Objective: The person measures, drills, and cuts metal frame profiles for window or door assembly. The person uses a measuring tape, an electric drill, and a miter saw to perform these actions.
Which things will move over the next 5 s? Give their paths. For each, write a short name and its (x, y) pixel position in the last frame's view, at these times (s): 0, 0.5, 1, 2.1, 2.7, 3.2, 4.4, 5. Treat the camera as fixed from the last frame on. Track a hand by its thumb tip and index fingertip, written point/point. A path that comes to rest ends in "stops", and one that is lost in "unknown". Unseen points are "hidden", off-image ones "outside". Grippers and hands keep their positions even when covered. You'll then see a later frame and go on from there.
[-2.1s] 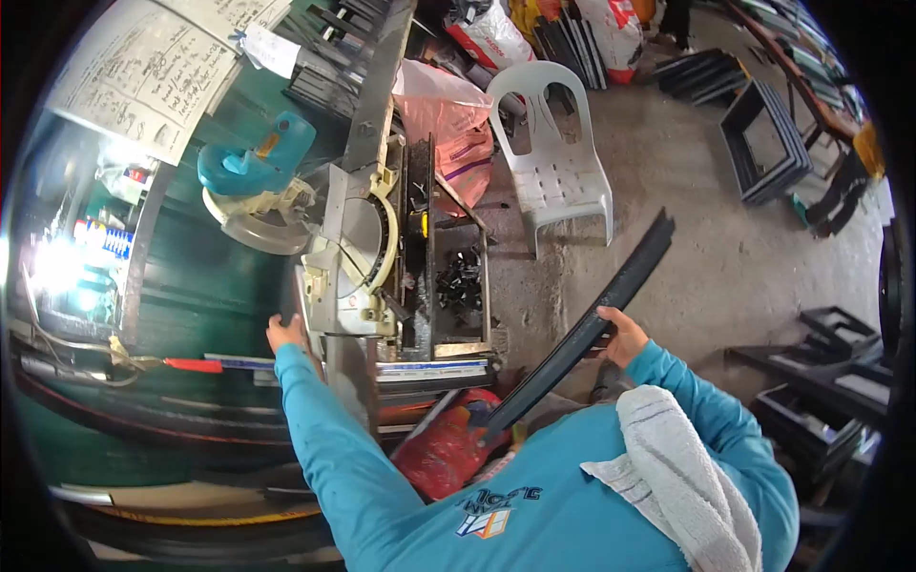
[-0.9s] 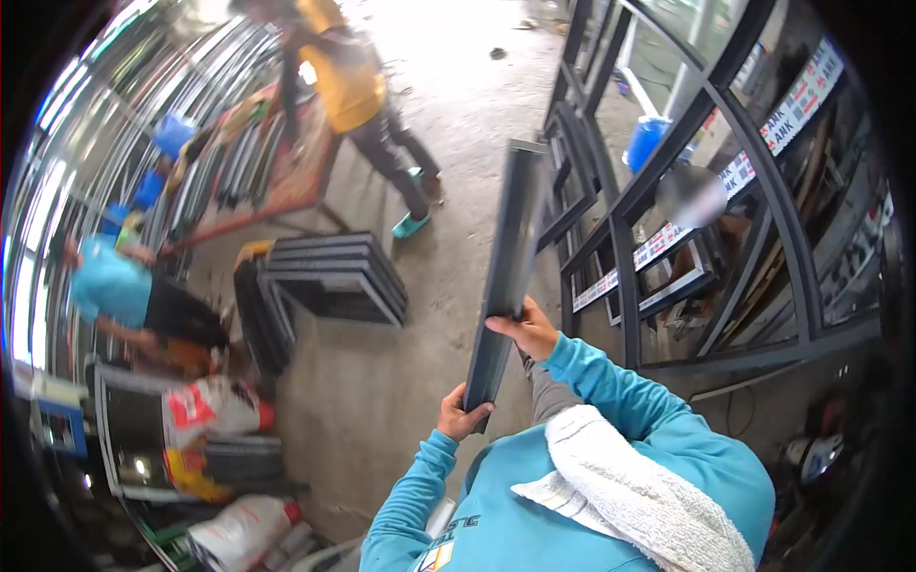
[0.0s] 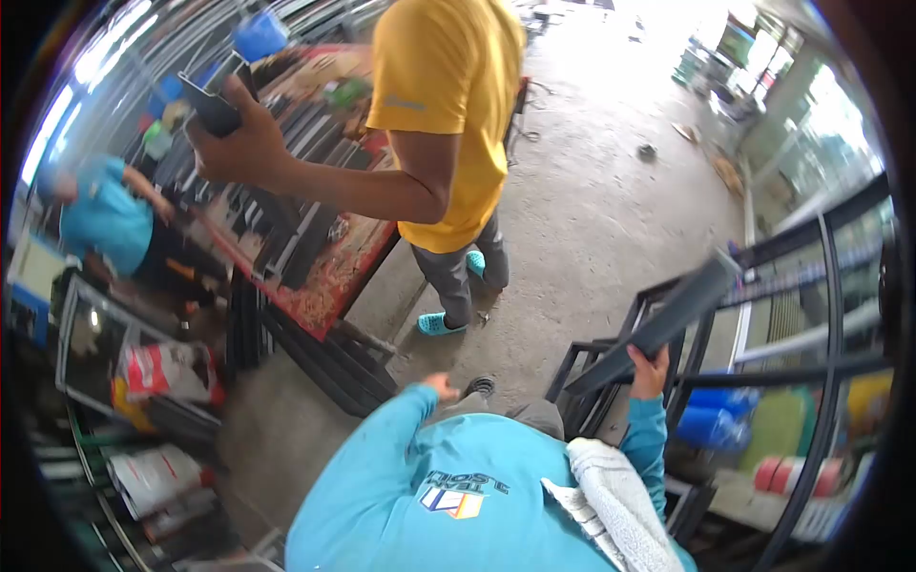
dark gray metal frame profile: (658, 329) (686, 217) (646, 123) (567, 73) (518, 15) (452, 5) (408, 0) (409, 1)
left hand: (459, 394)/(446, 384) (544, 288)/(526, 289) (583, 184)/(568, 189) (551, 75)/(552, 87) (520, 37)/(519, 43) (453, 11)/(450, 17) (412, 12)/(409, 15) (418, 14)/(416, 15)
right hand: (631, 348)/(647, 329) (673, 230)/(680, 219) (644, 136)/(646, 126) (573, 78)/(571, 78) (518, 14)/(517, 14) outside outside outside/(402, 0)

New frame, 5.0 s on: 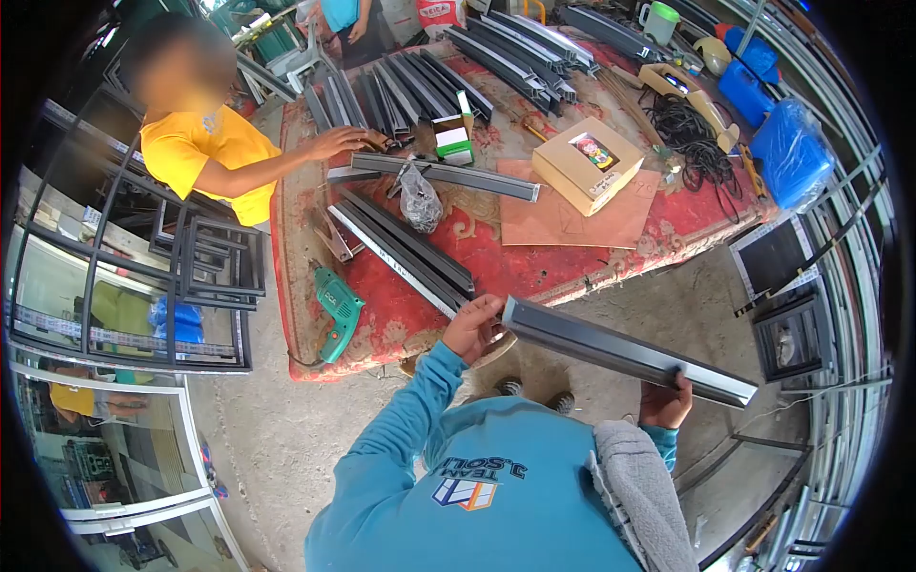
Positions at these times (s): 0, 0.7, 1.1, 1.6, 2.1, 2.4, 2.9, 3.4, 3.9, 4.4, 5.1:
dark gray metal frame profile: (630, 355) (650, 342) (640, 331) (638, 332) (705, 398) (731, 454) (742, 483) (762, 488) (761, 511) (741, 563) outside
left hand: (496, 302)/(506, 303) (529, 323)/(529, 318) (508, 319)/(506, 314) (507, 316)/(506, 312) (609, 311)/(608, 311) (708, 351)/(709, 350) (778, 383)/(776, 384) (807, 415)/(805, 416) (809, 467)/(808, 467) (766, 520)/(770, 525) (749, 550)/(749, 556)
right hand: (682, 376)/(679, 361) (700, 355)/(694, 345) (690, 339)/(683, 328) (688, 341)/(682, 329) (726, 408)/(720, 404) (744, 466)/(737, 461) (750, 494)/(744, 488) (757, 502)/(756, 496) (760, 517)/(756, 513) (749, 556)/(741, 558) outside

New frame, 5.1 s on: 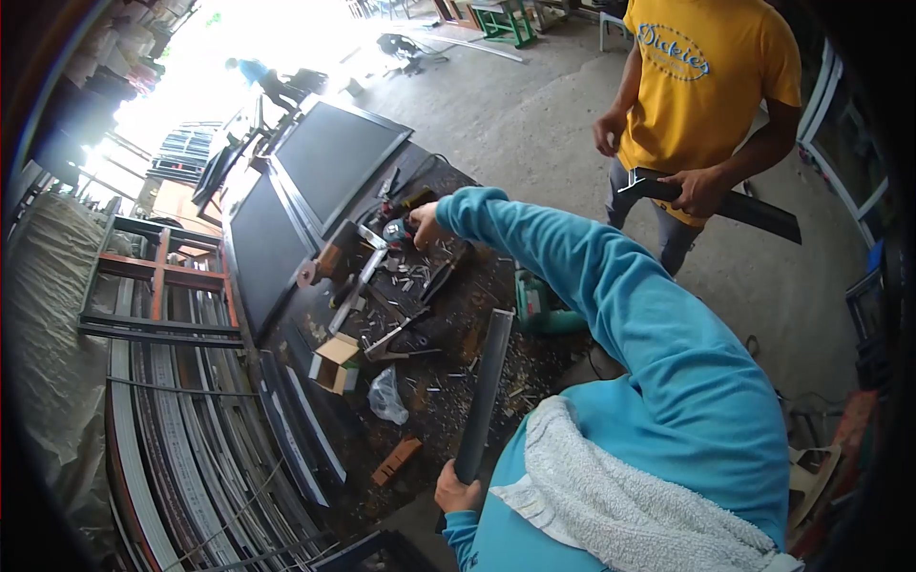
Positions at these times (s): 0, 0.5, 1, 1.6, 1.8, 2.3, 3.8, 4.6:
dark gray metal frame profile: (479, 408) (475, 404) (466, 399) (474, 344) (478, 343) (464, 383) (467, 416) (457, 430)
notched wooden block: (396, 460) (396, 460) (396, 460) (396, 460) (396, 460) (396, 460) (418, 445) (422, 453)
left hand: (474, 480)/(455, 462) (475, 474)/(455, 458) (469, 468)/(446, 455) (471, 410)/(445, 394) (478, 411)/(452, 397) (466, 445)/(440, 432) (430, 460)/(412, 459) (420, 482)/(404, 481)
right hand: (421, 247)/(417, 228) (342, 147)/(326, 134) (499, 298)/(489, 274) (539, 335)/(530, 286) (539, 335)/(528, 287) (504, 363)/(468, 337) (526, 404)/(506, 386) (511, 418)/(478, 403)

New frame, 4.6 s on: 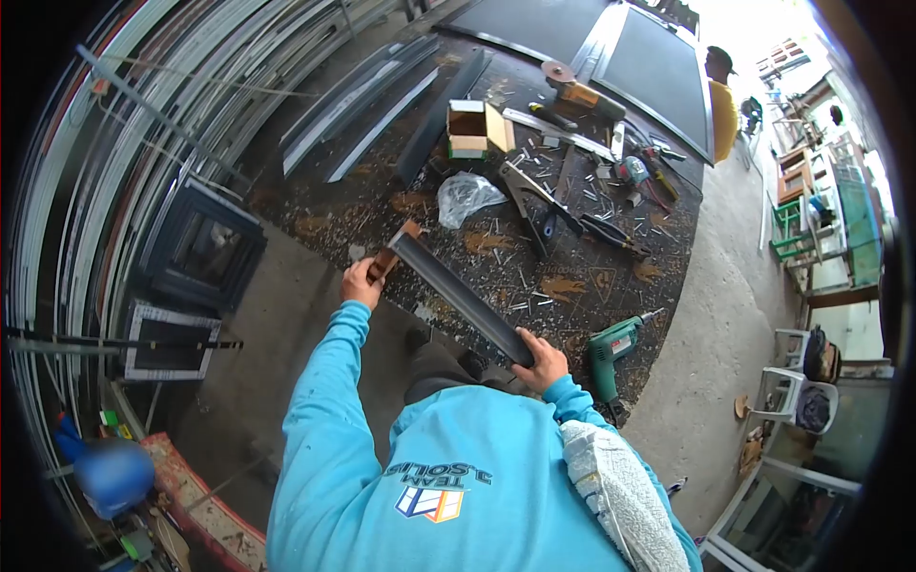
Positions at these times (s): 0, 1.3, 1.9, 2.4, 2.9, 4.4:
dark gray metal frame profile: (467, 303) (470, 315) (497, 324) stops
green electric drill: (611, 349) (616, 343) (631, 433) (642, 418) (648, 406) (648, 405)
left hand: (381, 279)/(373, 260) (466, 316)/(484, 287) (602, 252)/(612, 239) (640, 211)/(646, 200) (639, 218)/(648, 201) (401, 208)/(393, 221)
right hand: (515, 368)/(522, 327) (608, 366)/(657, 346) (641, 455)/(659, 423) (656, 427)/(669, 402) (664, 413)/(672, 389) (658, 421)/(669, 392)

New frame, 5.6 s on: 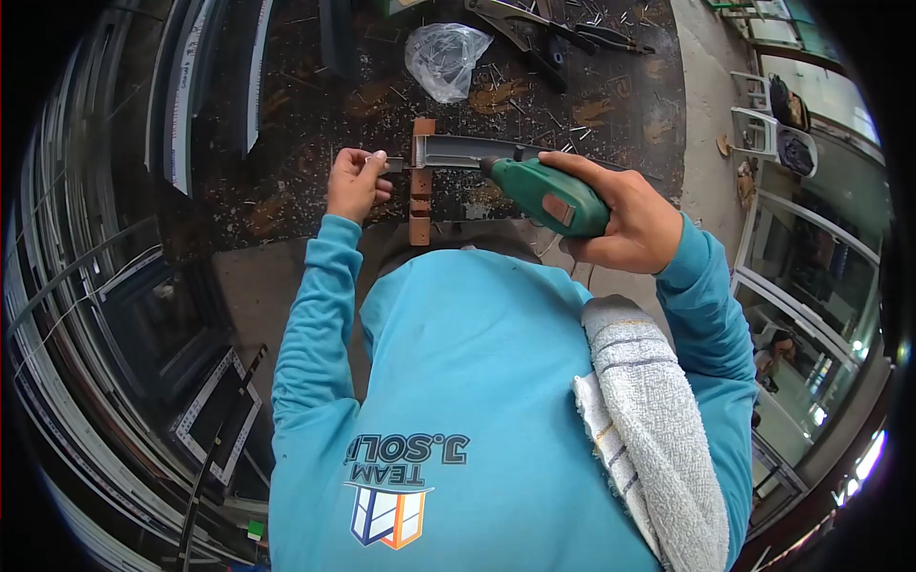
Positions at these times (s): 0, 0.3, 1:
green electric drill: (548, 196) (546, 188) (586, 190)
small metal angle bracket: (392, 164) (392, 161) (417, 147)
left hand: (386, 150)/(376, 162) (385, 141)/(381, 155) (414, 151)/(406, 159)
right hand: (584, 245)/(550, 159) (584, 236)/(550, 153) (623, 227)/(583, 153)

